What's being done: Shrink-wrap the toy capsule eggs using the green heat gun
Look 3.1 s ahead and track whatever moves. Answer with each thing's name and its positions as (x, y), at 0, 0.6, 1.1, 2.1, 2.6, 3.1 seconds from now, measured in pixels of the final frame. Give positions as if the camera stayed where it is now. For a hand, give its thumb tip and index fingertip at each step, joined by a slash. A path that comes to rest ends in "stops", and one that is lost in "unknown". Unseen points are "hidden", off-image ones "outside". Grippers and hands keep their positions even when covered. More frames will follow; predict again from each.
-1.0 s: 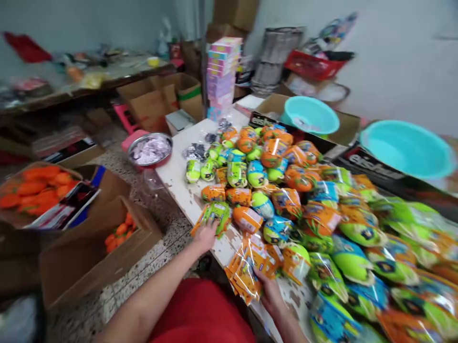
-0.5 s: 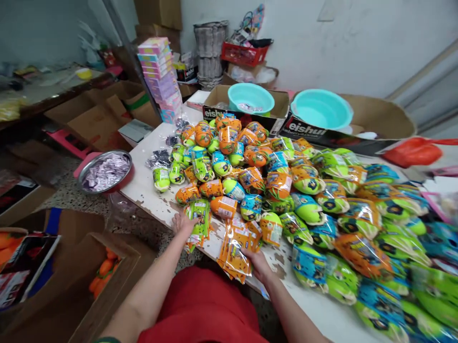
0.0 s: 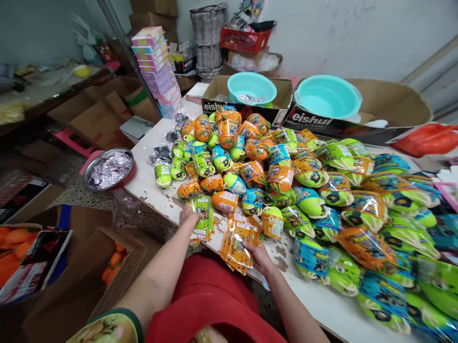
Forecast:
stack of green shrink sleeves: (203, 217) (205, 215) (207, 220) (213, 230) (217, 236) hidden
left hand: (195, 210)/(189, 209) (204, 215)/(202, 212) (206, 211)/(202, 208) unknown

